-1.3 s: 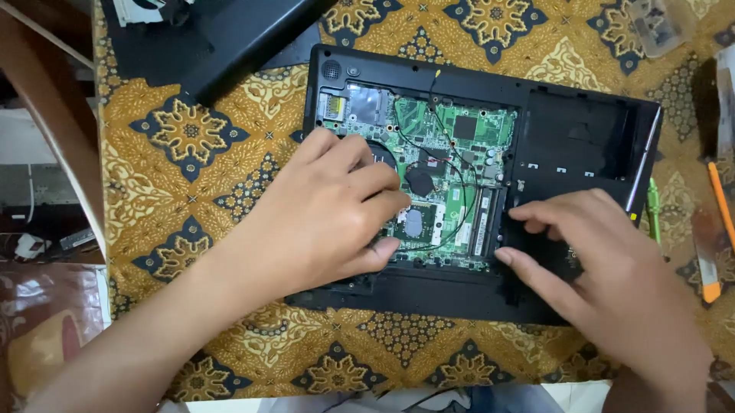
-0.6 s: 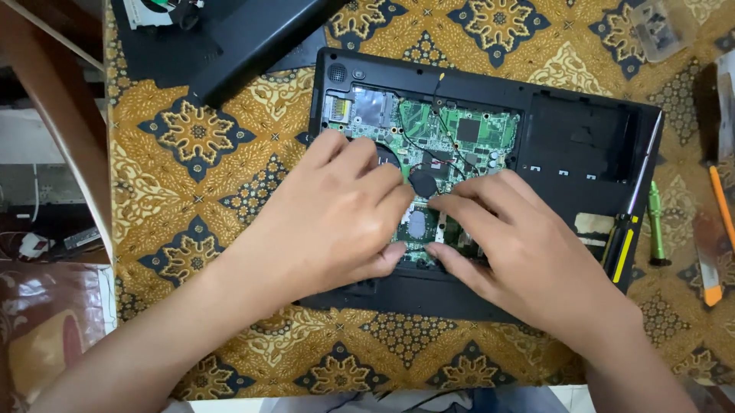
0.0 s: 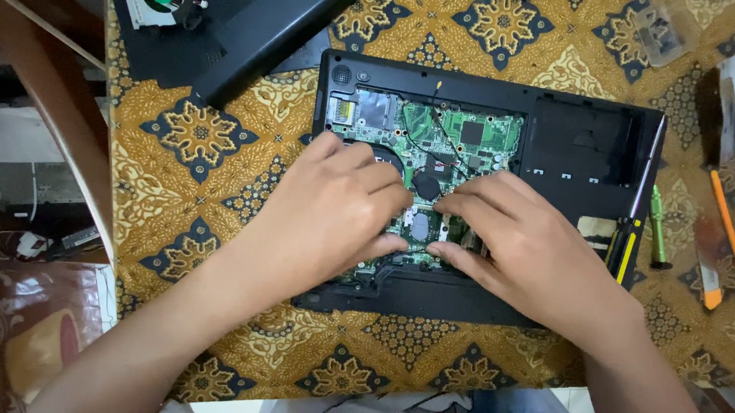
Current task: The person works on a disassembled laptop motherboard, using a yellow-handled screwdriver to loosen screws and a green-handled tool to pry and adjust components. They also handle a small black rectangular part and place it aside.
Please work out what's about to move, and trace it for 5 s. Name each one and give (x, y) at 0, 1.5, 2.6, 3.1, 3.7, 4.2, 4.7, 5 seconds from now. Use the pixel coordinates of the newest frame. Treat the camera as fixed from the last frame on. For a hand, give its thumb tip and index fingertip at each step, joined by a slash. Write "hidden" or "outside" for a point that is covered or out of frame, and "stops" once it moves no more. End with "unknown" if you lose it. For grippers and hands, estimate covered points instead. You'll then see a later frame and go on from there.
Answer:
metal tweezers: hidden hidden outside outside (728, 115) (651, 176) (505, 202) (503, 200)
left hand: (399, 252)/(393, 208) (367, 222)/(391, 180) (361, 191)/(379, 163) (280, 105)/(289, 200) (399, 239)/(406, 183) (407, 250)/(422, 194) (415, 254)/(423, 203) (418, 249)/(416, 200)
right hand: (434, 253)/(439, 210) (443, 249)/(440, 208) (720, 254)/outside (722, 188)/outside outside (687, 190)/(669, 177) (548, 188)/(511, 185) (542, 170)/(515, 188)

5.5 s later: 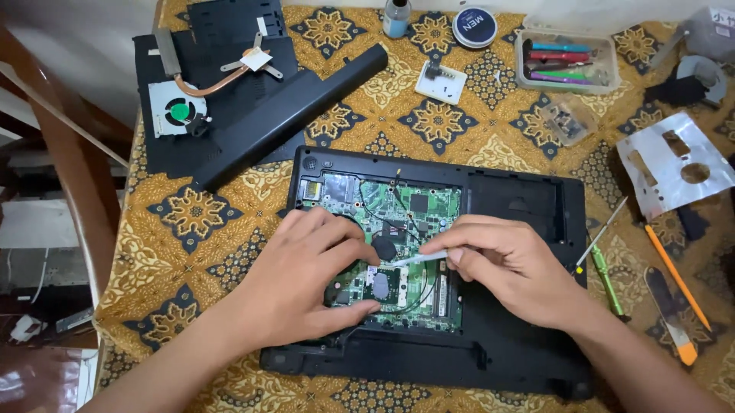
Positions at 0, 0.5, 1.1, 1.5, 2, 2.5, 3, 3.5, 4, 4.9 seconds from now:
metal tweezers: (427, 256) (440, 264) (445, 265) (445, 260) (437, 259) stops
right hand: (452, 246)/(421, 252) (439, 265)/(424, 262) (433, 264)/(422, 264) (437, 258)/(427, 258) (436, 258)/(425, 258) (437, 254)/(429, 256) (435, 252)/(425, 254) (436, 251)/(425, 253) (432, 253)/(423, 255) (431, 257)/(418, 257)

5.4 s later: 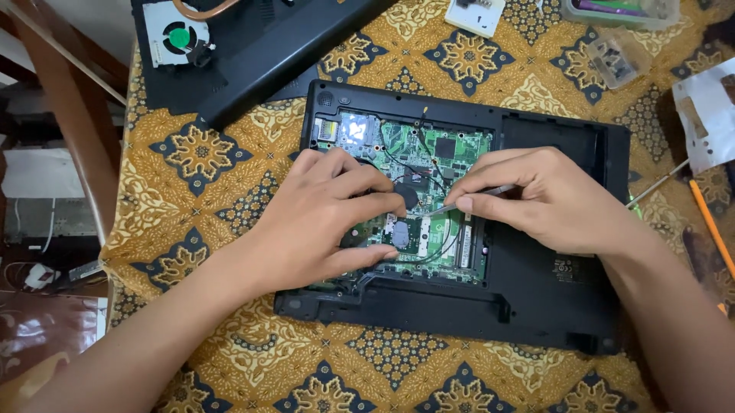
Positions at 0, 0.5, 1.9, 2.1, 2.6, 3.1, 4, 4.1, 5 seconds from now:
yellow and black screwdriver: (633, 204) (633, 204) (633, 204) (636, 230) (585, 224) (507, 214) (467, 223) (465, 228) (472, 237)
right hand: (459, 203)/(440, 206) (460, 200)/(440, 206) (619, 219)/(617, 186) (630, 259)/(633, 203) (542, 233)/(536, 242) (502, 229)/(488, 213) (507, 258)/(529, 221) (500, 262)/(515, 224) (539, 268)/(497, 230)

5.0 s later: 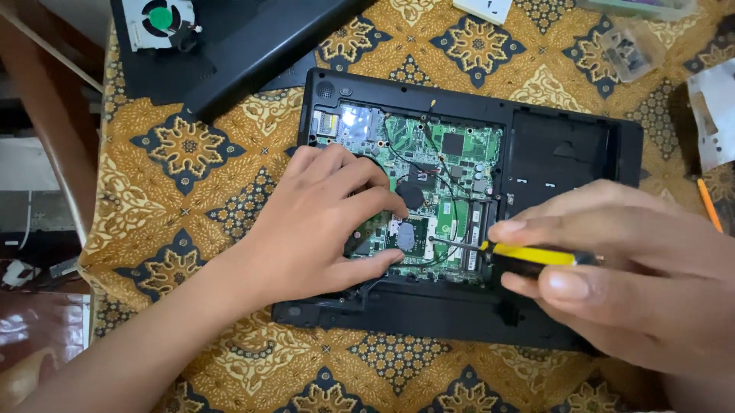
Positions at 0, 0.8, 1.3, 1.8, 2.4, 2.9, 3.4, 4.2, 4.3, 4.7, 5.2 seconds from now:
yellow and black screwdriver: (489, 247) (482, 256) (518, 244) (700, 179) (671, 193) (604, 183) (598, 171) stops
left hand: (401, 257)/(399, 215) (404, 258)/(402, 211) (406, 261)/(406, 213) (401, 260)/(400, 210) (399, 262)/(399, 210) (392, 259)/(398, 208) (392, 259)/(393, 208) (392, 259)/(387, 211) (392, 260)/(384, 213) (383, 246)/(385, 212) (379, 249)/(387, 215)
right hand: (556, 277)/(510, 235) (536, 283)/(495, 240) (575, 260)/(641, 254) (705, 188)/(705, 144) (695, 165)/(714, 131) (590, 170)/(618, 131) (426, 266)/(427, 213) (419, 260)/(427, 216) stops

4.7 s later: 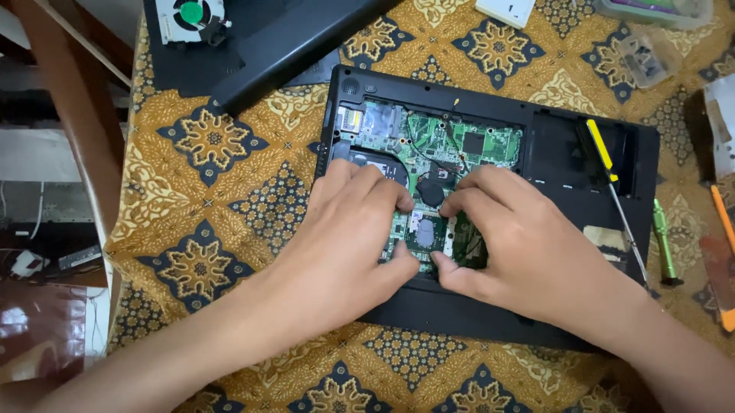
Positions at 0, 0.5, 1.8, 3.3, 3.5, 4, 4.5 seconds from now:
square CPU chip: (427, 233) (429, 234) (635, 232) (481, 248) (556, 208) outside outside
left hand: (403, 243)/(404, 210) (399, 246)/(406, 213) (393, 184)/(396, 210) (450, 286)/(440, 179) (442, 284)/(432, 170) (577, 142)/(559, 133) (713, 93)/(657, 135)
right hand: (438, 260)/(448, 216) (437, 259)/(448, 213) (685, 238)/(571, 273) (471, 273)/(491, 215) (551, 223)/(583, 176) outside outside

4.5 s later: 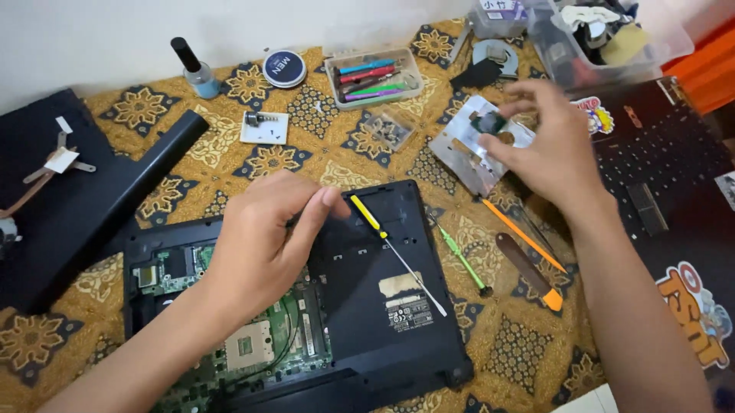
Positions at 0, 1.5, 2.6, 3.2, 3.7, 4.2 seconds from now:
square CPU chip: (489, 123) (547, 115) (701, 120) (718, 124) (714, 120) (496, 113)
small clear round container: hidden hidden hidden hidden (650, 7) (482, 66)
left hand: (332, 195)/(345, 219) (196, 84)/(232, 76) (601, 56)/(624, 53) (611, 43)/(623, 49) (635, 19)/(614, 19) (457, 140)/(478, 65)
right hand: (483, 139)/(510, 90) (540, 126)/(582, 83) (683, 127)/outside (707, 126)/outside (701, 124)/outside (488, 138)/(524, 64)

